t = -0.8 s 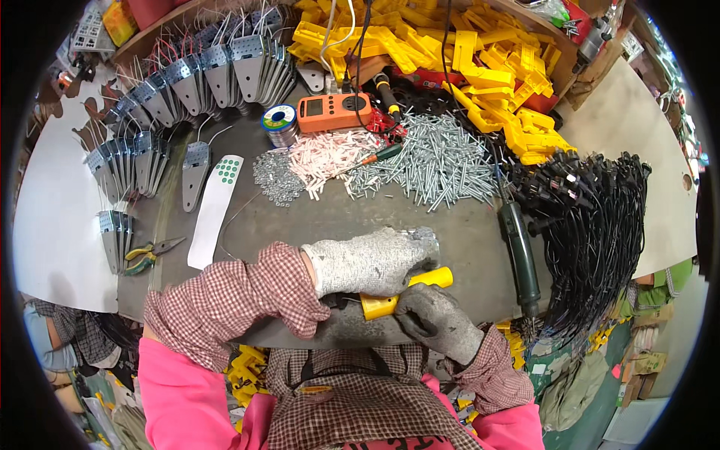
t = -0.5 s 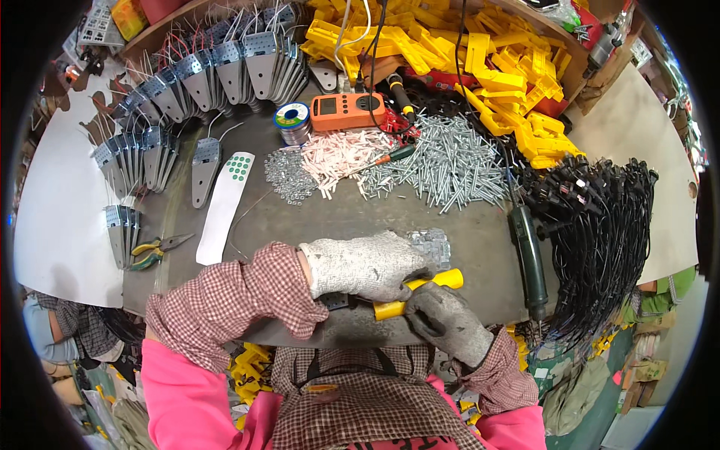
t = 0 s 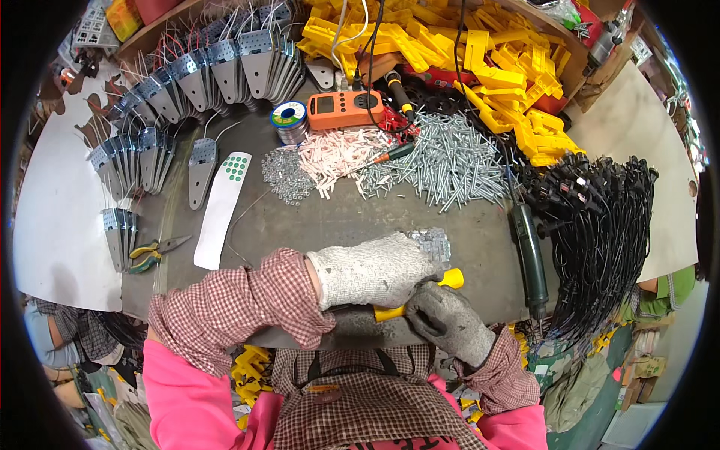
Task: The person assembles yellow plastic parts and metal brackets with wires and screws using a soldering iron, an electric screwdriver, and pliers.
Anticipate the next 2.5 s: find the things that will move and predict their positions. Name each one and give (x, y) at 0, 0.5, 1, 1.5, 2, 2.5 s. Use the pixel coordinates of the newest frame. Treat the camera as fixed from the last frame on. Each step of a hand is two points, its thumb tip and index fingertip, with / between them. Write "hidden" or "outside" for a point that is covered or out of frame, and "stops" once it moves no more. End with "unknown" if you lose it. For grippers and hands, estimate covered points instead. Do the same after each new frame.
yellow plastic housing: (419, 294) (416, 293) (415, 292) (398, 278) (402, 269) (414, 255)
perforated metal bracket with wires: (341, 300) (341, 300) (341, 300) (341, 300) (336, 290) (335, 283)
left hand: (415, 291)/(442, 271) (398, 300)/(428, 274) (396, 301)/(422, 272) (354, 305)/(347, 233) (362, 309)/(357, 247) (363, 302)/(355, 251)
right hand: (412, 318)/(412, 307) (411, 320)/(410, 313) (420, 316)/(423, 302) (432, 303)/(418, 284) (430, 304)/(425, 281) (422, 306)/(425, 267)

